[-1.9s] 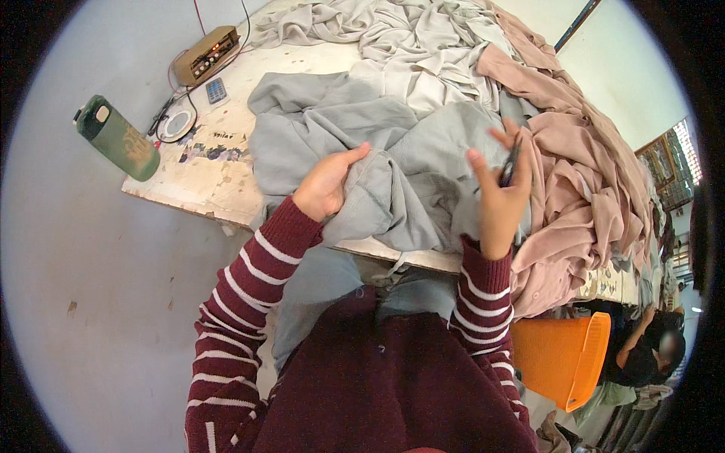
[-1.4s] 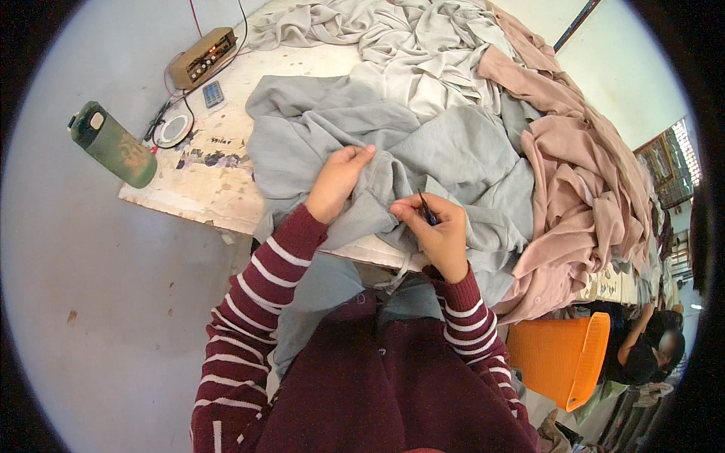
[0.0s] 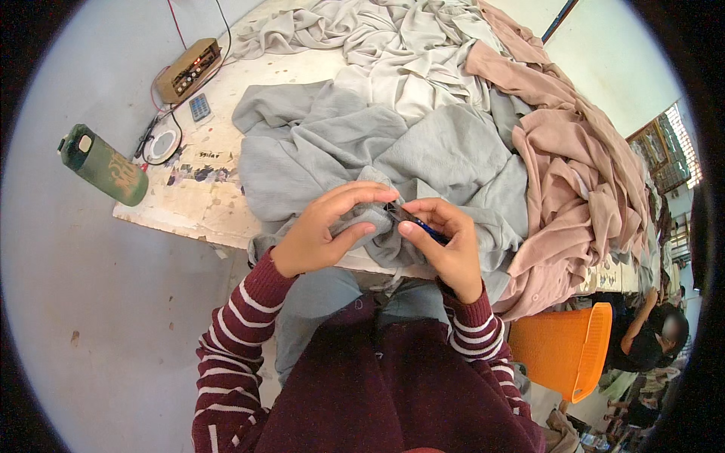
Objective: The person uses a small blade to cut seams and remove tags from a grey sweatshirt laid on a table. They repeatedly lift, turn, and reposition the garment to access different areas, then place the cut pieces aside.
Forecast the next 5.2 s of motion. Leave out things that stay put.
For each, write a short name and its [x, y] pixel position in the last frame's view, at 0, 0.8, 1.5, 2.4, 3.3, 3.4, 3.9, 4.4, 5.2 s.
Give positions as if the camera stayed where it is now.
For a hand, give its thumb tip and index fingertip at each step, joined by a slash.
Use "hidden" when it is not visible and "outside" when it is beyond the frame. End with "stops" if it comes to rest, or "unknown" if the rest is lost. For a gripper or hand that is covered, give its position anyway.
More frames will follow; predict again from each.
grey garment: [383, 172] [376, 167] [372, 167] [378, 178] [383, 177] [382, 176] [386, 179] [392, 182] [394, 182]
blue and black thread snips: [419, 224] [413, 223] [419, 221] [413, 270] [432, 243] [439, 241] [430, 242] [424, 247] [447, 246]
left hand: [371, 228]/[390, 196] [370, 237]/[384, 193] [348, 208]/[359, 185] [354, 229]/[356, 200] [357, 223]/[356, 197] [359, 222]/[356, 196] [381, 232]/[363, 200] [375, 231]/[371, 200] [370, 224]/[372, 198]
right hand: [401, 226]/[403, 211] [385, 224]/[390, 208] [389, 224]/[396, 203] [393, 255]/[385, 235] [412, 242]/[425, 226] [416, 240]/[429, 224] [404, 242]/[421, 222] [403, 236]/[402, 214] [425, 241]/[437, 230]

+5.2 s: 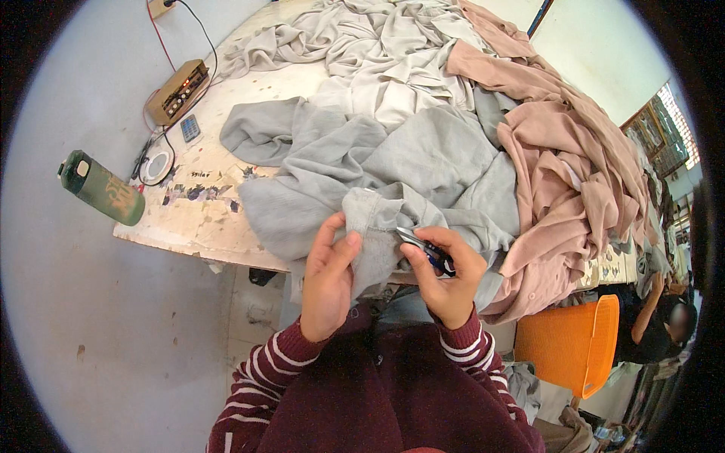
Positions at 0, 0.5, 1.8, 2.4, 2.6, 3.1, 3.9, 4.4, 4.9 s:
grey garment: [372, 190] [370, 192] hidden [367, 192] [356, 192] [365, 198] [372, 191] [361, 187] [360, 188]
blue and black thread snips: [428, 250] [393, 264] [413, 256] [470, 245] [450, 276] [572, 244] [489, 221] [435, 225] [439, 223]
right hand: [405, 246]/[417, 235] [380, 272]/[389, 256] [390, 263]/[402, 245] [424, 254]/[452, 213] [425, 281]/[446, 240] [543, 229]/[533, 224] [474, 228]/[483, 203] [427, 234]/[433, 219] [427, 230]/[434, 216]

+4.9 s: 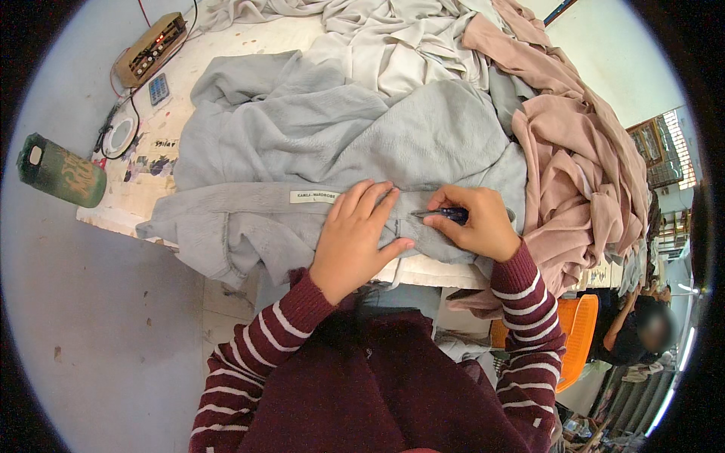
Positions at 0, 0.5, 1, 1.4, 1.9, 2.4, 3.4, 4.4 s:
grey garment: [353, 164] [352, 165] [352, 166] [354, 165] [358, 165] [362, 171] [360, 181] [365, 191]
blue and black thread snips: [442, 214] [499, 182] [442, 203] [555, 162] [435, 230] [432, 232] [435, 323] [429, 289]
right hand: [428, 221]/[436, 205] [479, 182]/[476, 170] [440, 206]/[430, 188] [536, 152]/[544, 140] [423, 232]/[420, 209] [410, 236]/[420, 210] [442, 320]/[433, 294] [416, 293]/[429, 274]

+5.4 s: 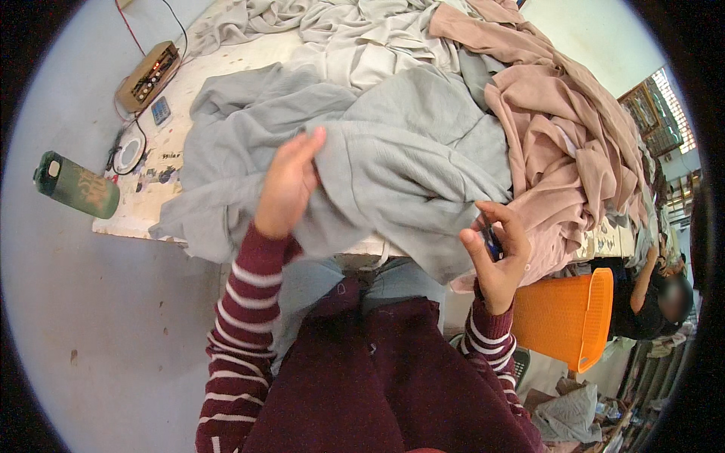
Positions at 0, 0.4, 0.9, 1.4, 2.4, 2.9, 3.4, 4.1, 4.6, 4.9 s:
grey garment: [346, 168] [347, 162] [350, 158] [349, 159] [341, 161] [349, 158] [359, 151] [362, 147] [391, 82] [236, 82]
blue and black thread snips: [489, 238] [451, 271] [451, 226] [411, 230] [430, 230] [455, 256] [478, 194] [456, 204] [515, 150] [522, 140]
left hand: [317, 136]/[339, 140] [328, 190]/[340, 176] [377, 227]/[370, 210] [384, 236]/[378, 224] [384, 243]/[376, 231] [372, 207]/[361, 208] [417, 215]/[414, 186] [425, 209]/[424, 199] [289, 7]/outside unknown
right hand: [458, 233]/[475, 210] [422, 269]/[435, 244] [427, 228]/[423, 223] [408, 235]/[399, 216] [412, 234]/[421, 219] [435, 255]/[453, 233] [454, 202]/[443, 190] [449, 210]/[457, 192] [480, 145]/[505, 126] [477, 133]/[482, 110]

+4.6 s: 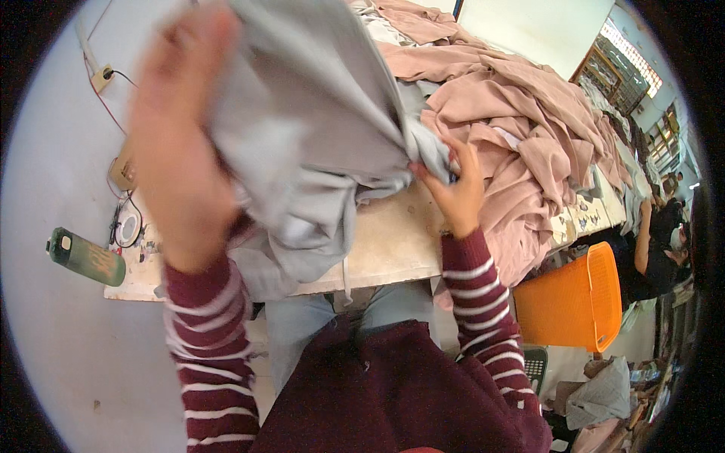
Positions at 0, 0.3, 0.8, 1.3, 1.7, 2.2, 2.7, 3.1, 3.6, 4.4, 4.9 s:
grey garment: [312, 147] [203, 167] [240, 215] [277, 207] [262, 201] [267, 198] [268, 200] [272, 196] [268, 198] [272, 194] [274, 196]
blue and black thread snips: [452, 165] [452, 155] [404, 149] [407, 155] [378, 155] [365, 182] [366, 182] [379, 175] [382, 171] [389, 165] [405, 158]
right hand: [418, 171]/[437, 146] [409, 163]/[410, 139] [384, 157]/[392, 145] [376, 171]/[378, 165] [354, 164]/[360, 136] [348, 187]/[353, 178] [348, 185]/[355, 173] [359, 173]/[361, 159] [368, 176]/[374, 159] [362, 173]/[365, 161] [383, 159]/[384, 144]

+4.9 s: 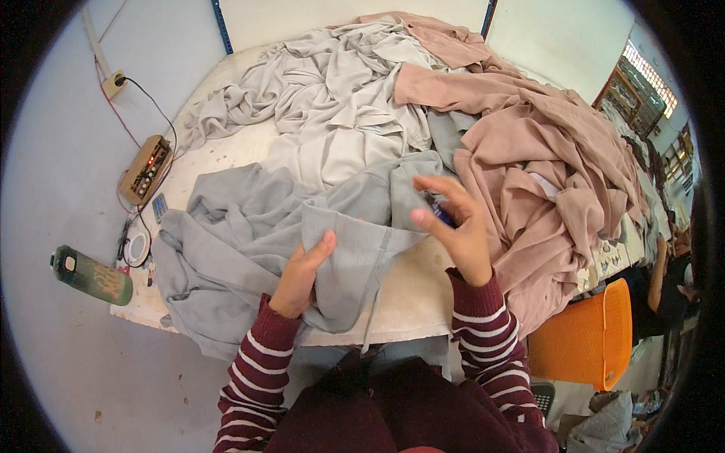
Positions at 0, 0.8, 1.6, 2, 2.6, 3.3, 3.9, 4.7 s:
blue and black thread snips: [439, 212] [412, 232] [410, 234] [408, 236] [395, 244] [420, 236] [380, 244] [359, 263]
left hand: [329, 228]/[348, 223] [319, 223]/[341, 219] [350, 259]/[343, 240] [345, 276]/[341, 270] [346, 273]/[339, 268] [327, 260]/[323, 267] [318, 252]/[306, 252] [298, 223]/[325, 221]
right hand: [416, 212]/[417, 193] [391, 235]/[397, 224] [396, 245]/[392, 221] [390, 247]/[400, 218] [376, 253]/[389, 237] [390, 243]/[405, 222] [358, 250]/[371, 233] [345, 265]/[342, 241]

